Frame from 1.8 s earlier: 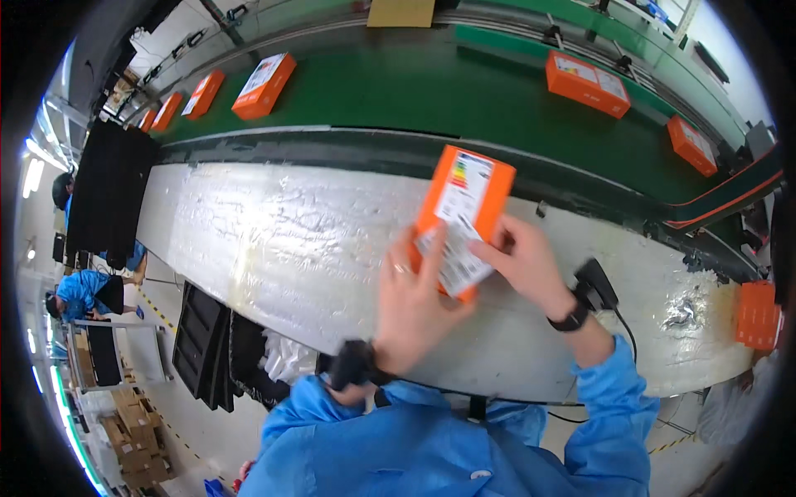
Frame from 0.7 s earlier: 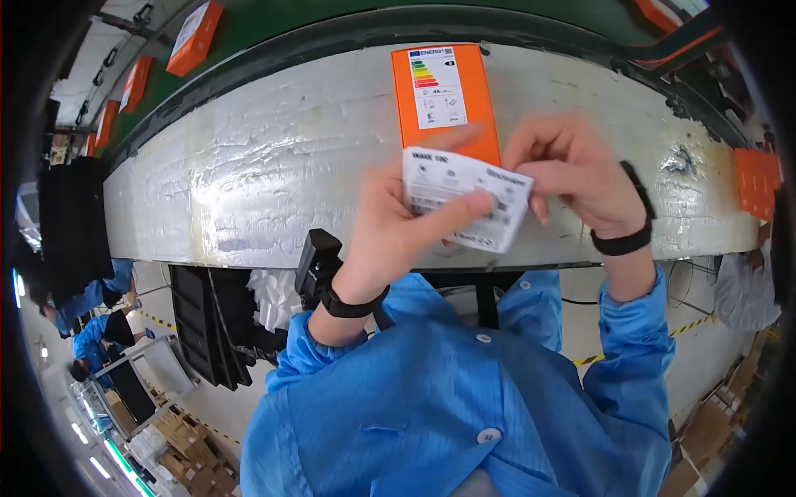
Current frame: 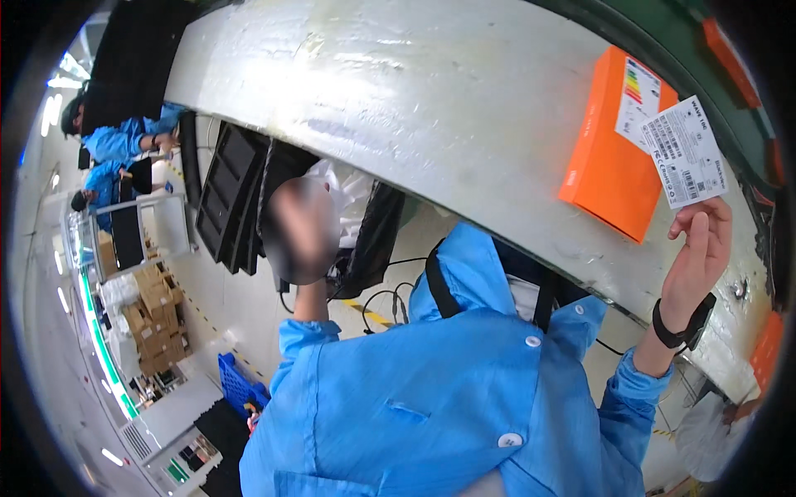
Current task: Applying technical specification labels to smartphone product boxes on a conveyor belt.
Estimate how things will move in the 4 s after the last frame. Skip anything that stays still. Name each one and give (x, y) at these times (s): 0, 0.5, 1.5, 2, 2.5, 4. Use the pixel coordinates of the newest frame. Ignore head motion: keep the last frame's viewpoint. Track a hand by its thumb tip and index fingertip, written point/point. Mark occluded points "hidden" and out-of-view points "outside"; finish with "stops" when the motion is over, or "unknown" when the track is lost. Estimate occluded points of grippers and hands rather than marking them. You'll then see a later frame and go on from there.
orange smartphone box: (618, 144) (618, 144) (618, 144) (618, 144) (618, 144) (640, 162)
white specification label: (684, 152) (682, 152) (625, 185) (619, 183) (621, 184) (655, 210)
left hand: (321, 183)/(304, 189) (399, 216)/(387, 204) (579, 166)/(572, 164) (584, 167)/(576, 166) (576, 167)/(569, 164) (637, 209)/(691, 175)
right hand: (696, 211)/(694, 194) (678, 215)/(694, 189) (652, 202)/(647, 210) (647, 197)/(644, 209) (647, 198)/(642, 208) (639, 199)/(694, 161)

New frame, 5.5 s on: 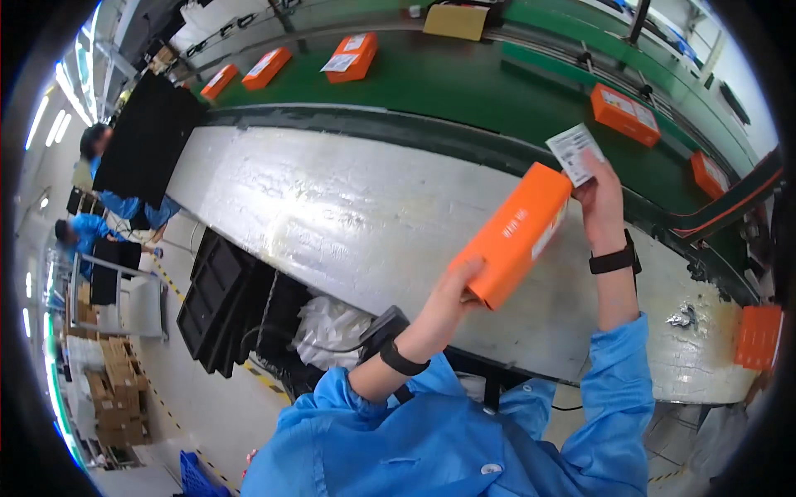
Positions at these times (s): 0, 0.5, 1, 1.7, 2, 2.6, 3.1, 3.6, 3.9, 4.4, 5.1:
orange smartphone box: (512, 236) (510, 273) (510, 273) (510, 273) (510, 273) (510, 273) (510, 273) (510, 273) (510, 273) (508, 280) (566, 267)
white specification label: (576, 154) (558, 273) (569, 302) (553, 320) (502, 310) (525, 281) (505, 302) (505, 305) (507, 306) (504, 310) (586, 299)
left hand: (495, 278)/(477, 241) (521, 256)/(510, 221) (522, 274)/(522, 248) (525, 320)/(531, 300) (498, 302)/(487, 303) (419, 291)/(412, 272) (475, 299)/(473, 300) (476, 306)/(474, 306) (475, 307)/(472, 306) (456, 295)/(455, 276) (534, 265)/(513, 237)
right hand: (579, 156)/(571, 150) (541, 252)/(543, 232) (573, 265)/(561, 262) (539, 307)/(525, 304) (528, 317)/(534, 319) (535, 326)/(552, 300) (536, 305)/(538, 312) (531, 308)/(536, 316) (531, 308)/(536, 317) (517, 305)/(546, 315) (553, 321)/(576, 261)

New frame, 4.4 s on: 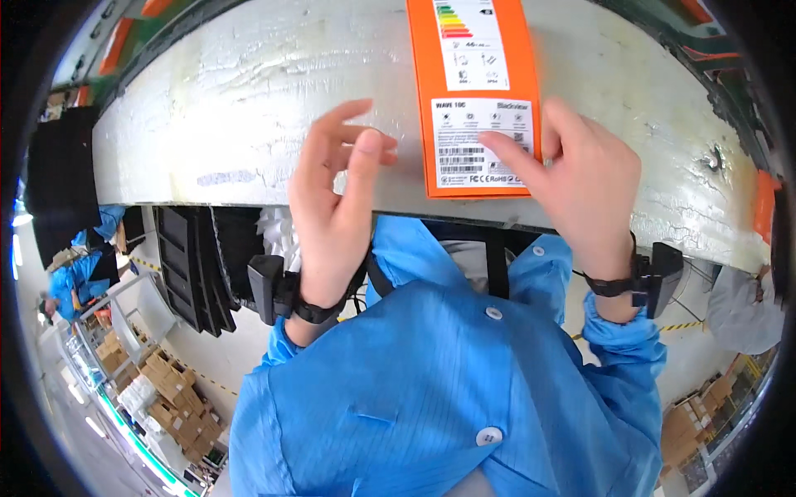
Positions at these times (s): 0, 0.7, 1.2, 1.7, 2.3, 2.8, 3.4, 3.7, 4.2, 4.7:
orange smartphone box: (476, 94) (569, 69) hidden hidden hidden hidden hidden hidden hidden hidden
orange smartphone box: hidden hidden hidden outside (465, 76) (478, 75) stops
white specification label: (483, 144) (608, 121) hidden hidden hidden hidden hidden hidden hidden hidden
white specification label: hidden hidden outside outside hidden hidden hidden hidden (55, 135) (403, 123)
left hand: (396, 139)/(388, 111) (513, 72)/(469, 39) outside outside (481, 200)/(421, 110) (544, 44)/(521, 17) (529, 101)/(511, 73) (521, 105)/(505, 80) (494, 133)/(489, 109) (266, 225)/(252, 228)
right hand: (502, 134)/(552, 145) (561, 153)/(578, 64) outside outside unknown

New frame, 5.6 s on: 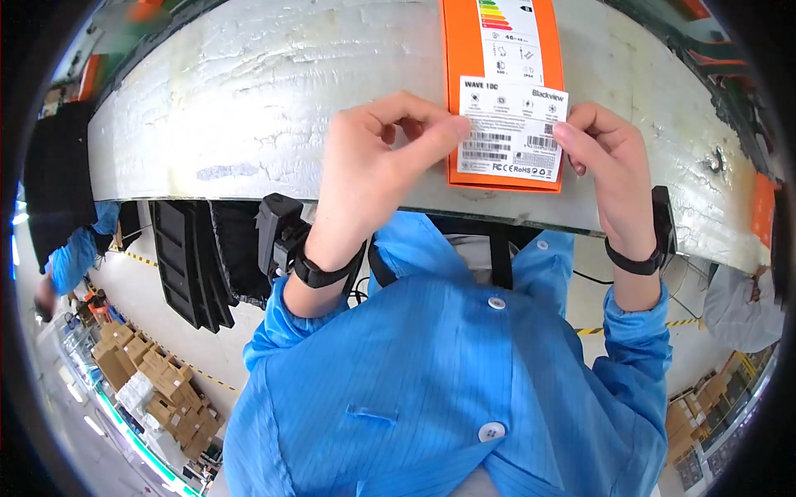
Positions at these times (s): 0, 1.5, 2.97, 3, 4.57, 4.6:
orange smartphone box: hidden hidden outside outside (529, 69) (529, 69)
white specification label: hidden hidden outside outside (666, 207) (664, 207)
left hand: (455, 131)/(448, 132) (420, 129)/(413, 129) outside outside (587, 182)/(576, 146) (585, 183)/(574, 147)
right hand: (559, 130)/(559, 143) (545, 90)/(584, 114) outside outside (582, 172)/(556, 166) (581, 168)/(554, 161)

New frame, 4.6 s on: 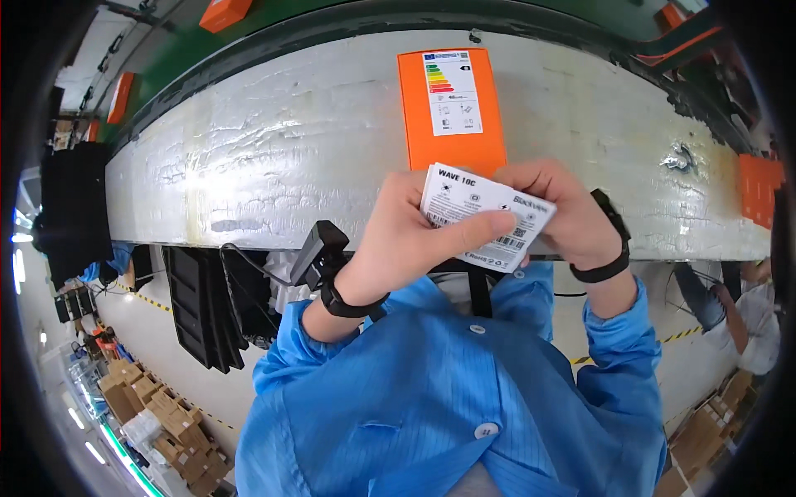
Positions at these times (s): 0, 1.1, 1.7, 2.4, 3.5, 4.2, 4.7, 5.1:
orange smartphone box: (451, 124) (451, 124) (451, 124) (451, 124) (516, 128) outside stops
orange smartphone box: (225, 12) (225, 12) (225, 12) (225, 12) (225, 12) outside (382, 26) (459, 119)
white specification label: (486, 217) (475, 166) (469, 177) (466, 177) (555, 171) outside stops
white specification label: (195, 1) (195, 1) (195, 1) (195, 1) (195, 1) outside (469, 3) (508, 82)
left hand: (498, 214)/(494, 186) (420, 183)/(418, 171) (429, 187)/(424, 193) (429, 191)/(419, 192) (481, 125)/(438, 94) outside (414, 82)/(343, 44) (486, 214)/(429, 142)
right hand: (503, 202)/(481, 201) (514, 165)/(517, 173) (501, 170)/(509, 180) (499, 172)/(508, 182) (526, 203)/(548, 116) outside (495, 12)/(479, 14) (533, 86)/(517, 80)

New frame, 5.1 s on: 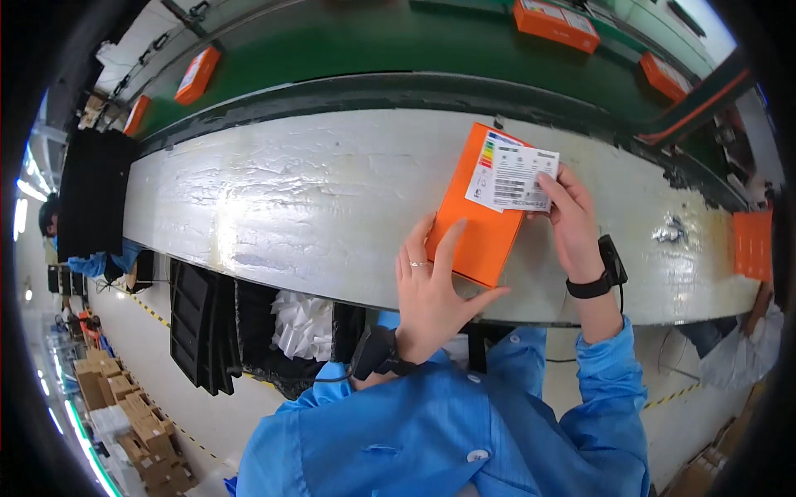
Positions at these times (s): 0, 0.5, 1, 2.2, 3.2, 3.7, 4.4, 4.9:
orange smartphone box: (481, 205) (492, 210) (492, 210) (492, 210) (492, 210) (492, 210) (492, 206) (550, 156)
white specification label: (525, 178) (487, 276) (476, 306) (489, 246) (483, 247) (481, 247) (494, 243) (586, 169)
left hand: (492, 285)/(453, 220) (497, 255)/(489, 245) (490, 297)/(491, 281) (457, 243)/(452, 240) (459, 241)/(451, 240) (455, 242)/(449, 240) (459, 149)/(442, 104) (466, 161)/(445, 119)
right hand: (544, 176)/(531, 169) (531, 243)/(526, 238) (499, 287)/(484, 284) (521, 252)/(523, 253) (519, 247)/(523, 260) (515, 249)/(521, 259) (459, 276)/(485, 220) (557, 204)/(556, 143)

